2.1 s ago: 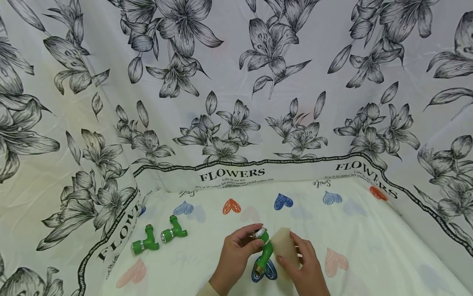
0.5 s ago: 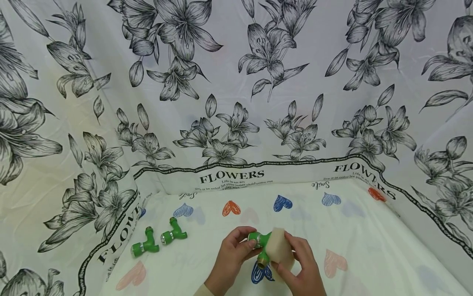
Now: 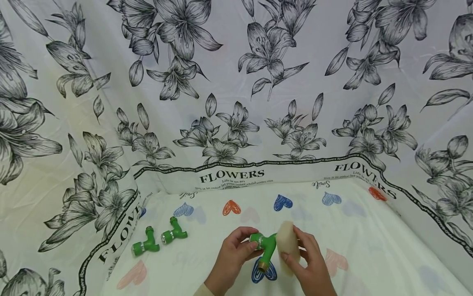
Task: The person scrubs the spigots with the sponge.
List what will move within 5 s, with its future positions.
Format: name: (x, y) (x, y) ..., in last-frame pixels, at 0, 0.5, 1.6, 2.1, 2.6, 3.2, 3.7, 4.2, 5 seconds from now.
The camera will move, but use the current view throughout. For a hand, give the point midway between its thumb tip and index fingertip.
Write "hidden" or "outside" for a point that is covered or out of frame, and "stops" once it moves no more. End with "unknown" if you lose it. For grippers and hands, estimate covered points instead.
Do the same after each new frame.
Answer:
green spigot: (266, 246) (260, 241) (263, 246) (268, 248) (262, 247) (256, 236) (259, 244) (257, 249) (269, 248)
beige sponge: (287, 244) (276, 254) (280, 250) (290, 244) (281, 248) (265, 261) (270, 255) (273, 249) (287, 243)
left hand: (254, 238) (251, 235) (252, 237) (253, 240) (251, 238) (246, 234) (258, 247) (263, 252) (266, 256)
right hand: (282, 239) (270, 249) (273, 249) (283, 239) (274, 244) (260, 256) (264, 252) (268, 248) (281, 238)

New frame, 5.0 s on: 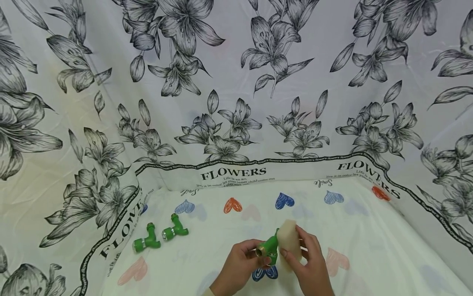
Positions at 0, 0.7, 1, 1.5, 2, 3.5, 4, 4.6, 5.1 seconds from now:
green spigot: (270, 247) (268, 231) (269, 230) (264, 249) (270, 248) (260, 234) (264, 236) (259, 233) (261, 234)
beige sponge: (289, 243) (268, 257) (270, 255) (280, 247) (288, 243) (274, 253) (280, 254) (270, 259) (274, 257)
left hand: (267, 255) (257, 251) (259, 252) (263, 253) (266, 256) (259, 243) stops
right hand: (282, 237) (260, 254) (262, 253) (273, 245) (282, 238) (267, 249) (274, 243) (264, 251) (267, 247)

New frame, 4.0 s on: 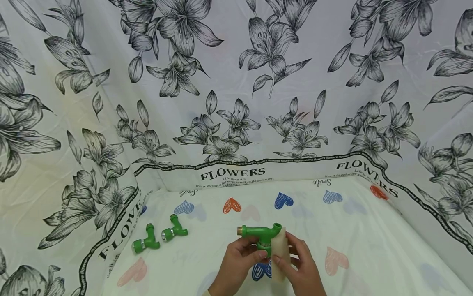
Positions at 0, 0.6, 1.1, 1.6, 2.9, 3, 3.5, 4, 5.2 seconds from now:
green spigot: (263, 236) (258, 233) (260, 234) (263, 235) (263, 238) (262, 238) (259, 233) (261, 237) (255, 242)
beige sponge: (279, 253) (270, 258) (273, 257) (277, 255) (275, 255) (274, 256) (267, 259) (273, 259) (272, 258)
right hand: (273, 242) (264, 250) (266, 247) (269, 244) (268, 245) (267, 246) (260, 251) (264, 250) (265, 255)

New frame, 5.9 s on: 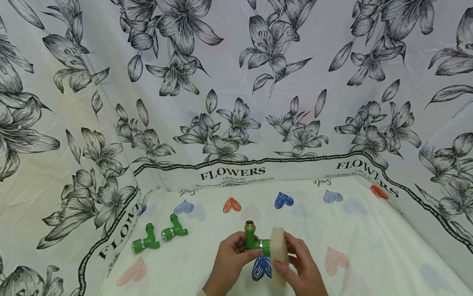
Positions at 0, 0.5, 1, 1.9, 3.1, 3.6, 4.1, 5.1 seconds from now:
green spigot: (254, 242) (255, 243) (251, 239) (255, 245) (252, 239) (256, 244) (249, 238) (165, 257)
left hand: (254, 244) (254, 244) (253, 241) (255, 245) (254, 241) (255, 243) (244, 239) (159, 255)

